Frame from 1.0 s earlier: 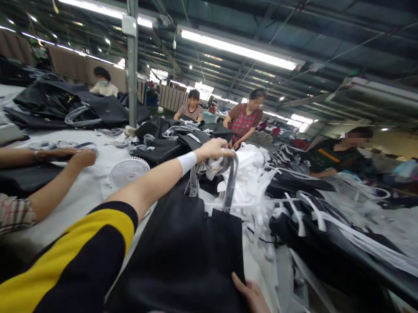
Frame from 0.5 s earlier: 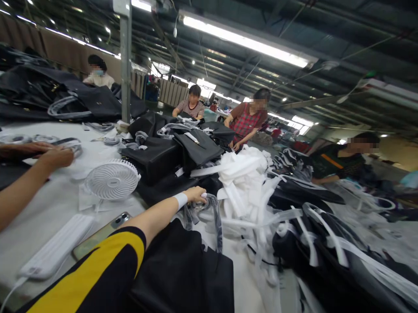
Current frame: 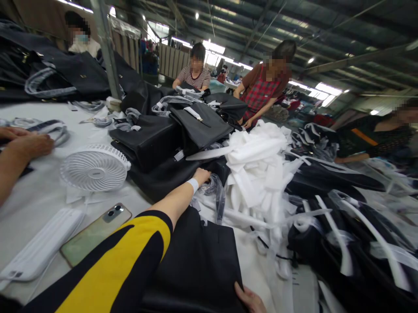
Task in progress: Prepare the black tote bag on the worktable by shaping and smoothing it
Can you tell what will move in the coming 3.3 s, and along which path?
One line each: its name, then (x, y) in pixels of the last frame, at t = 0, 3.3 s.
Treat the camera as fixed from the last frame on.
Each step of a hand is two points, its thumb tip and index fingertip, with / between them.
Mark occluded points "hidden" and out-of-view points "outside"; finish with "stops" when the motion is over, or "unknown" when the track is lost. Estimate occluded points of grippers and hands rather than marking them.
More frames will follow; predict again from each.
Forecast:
left hand: (214, 181)/(211, 176) (173, 234)/(180, 231)
right hand: (234, 278)/(224, 281) (183, 224)/(187, 207)

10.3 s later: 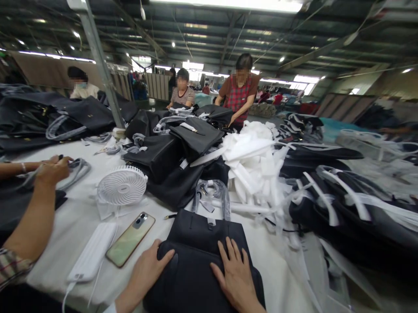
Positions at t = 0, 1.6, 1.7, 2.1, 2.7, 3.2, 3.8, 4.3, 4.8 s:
black tote bag: (202, 265) hidden (208, 246) (208, 250) (205, 267) (198, 260) (208, 266) (207, 276) (206, 269)
long white foam strip: (250, 209) (248, 210) (251, 208) (326, 164) (193, 227) (206, 253) (177, 249) (155, 246) (214, 268)
right hand: (215, 261)/(220, 242) (251, 213)/(249, 210) (258, 211)/(255, 211) (325, 183)/(333, 187) (220, 242)/(217, 234) (213, 255)/(208, 253) (233, 265)/(248, 274) (254, 282)/(255, 287) (256, 273)/(257, 280)

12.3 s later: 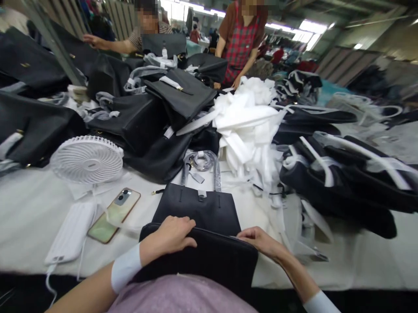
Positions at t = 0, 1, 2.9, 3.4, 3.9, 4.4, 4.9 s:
black tote bag: (196, 243) (195, 229) (192, 232) (192, 229) (188, 238) (184, 235) (185, 228)
left hand: (196, 241)/(191, 231) (174, 221)/(175, 217) (209, 229)/(207, 208) (207, 240)/(210, 214) (210, 253)/(214, 225) (175, 159)/(173, 145) (193, 153)/(195, 144)
right hand: (237, 239)/(237, 246) (196, 220)/(193, 207) unknown

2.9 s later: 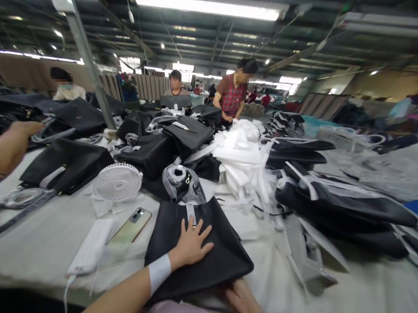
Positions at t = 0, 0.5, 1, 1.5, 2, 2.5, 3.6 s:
black tote bag: (196, 248) (196, 243) (192, 251) (188, 248) (189, 244) (202, 236) (193, 239)
wide white foam sheet: hidden (226, 166) (226, 166) (226, 166) (226, 166) (226, 166) (226, 197)
left hand: (211, 243)/(209, 225) (210, 253)/(211, 229) (213, 265)/(216, 239) (182, 179)/(180, 168) (196, 176)/(198, 169) (210, 176)/(208, 173) (203, 212)/(205, 212)

